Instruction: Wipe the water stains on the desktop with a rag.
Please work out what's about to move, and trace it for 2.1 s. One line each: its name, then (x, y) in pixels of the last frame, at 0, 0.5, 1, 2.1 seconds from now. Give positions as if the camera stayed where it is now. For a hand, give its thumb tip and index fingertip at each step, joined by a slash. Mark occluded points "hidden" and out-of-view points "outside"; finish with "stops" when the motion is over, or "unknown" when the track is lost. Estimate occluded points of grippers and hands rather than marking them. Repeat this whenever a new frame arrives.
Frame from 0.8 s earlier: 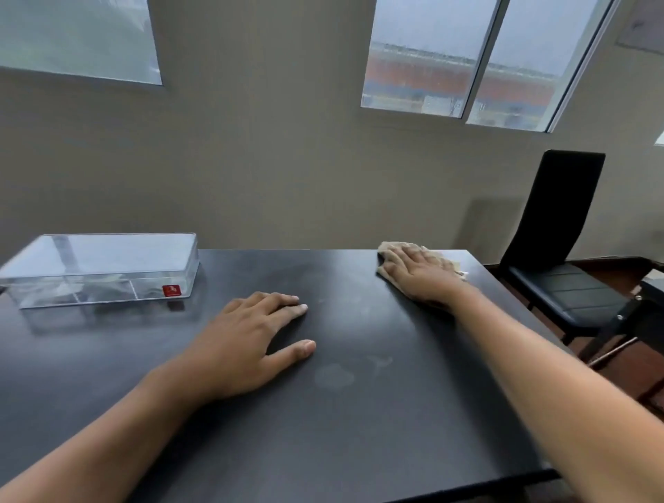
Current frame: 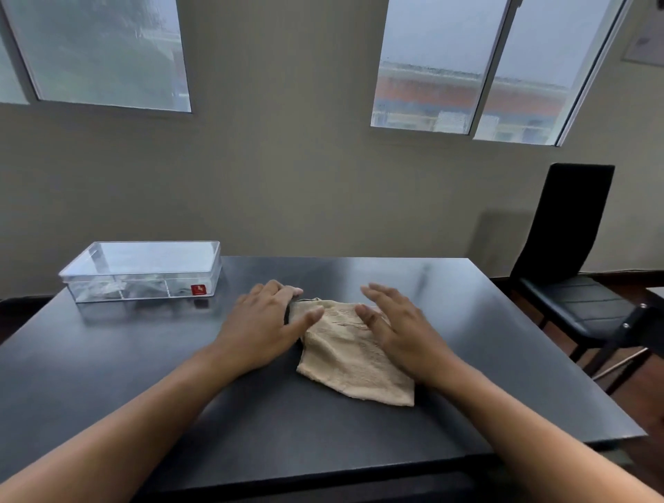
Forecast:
beige rag: (353, 351) (369, 342) (552, 362) (518, 383)
left hand: (320, 308)/(302, 293) (355, 302)/(343, 301) (518, 310)/(491, 316) (528, 386)/(503, 339)
right hand: (358, 308)/(361, 283) (401, 303)/(407, 312) (555, 304)/(558, 304) (529, 362)/(530, 330)

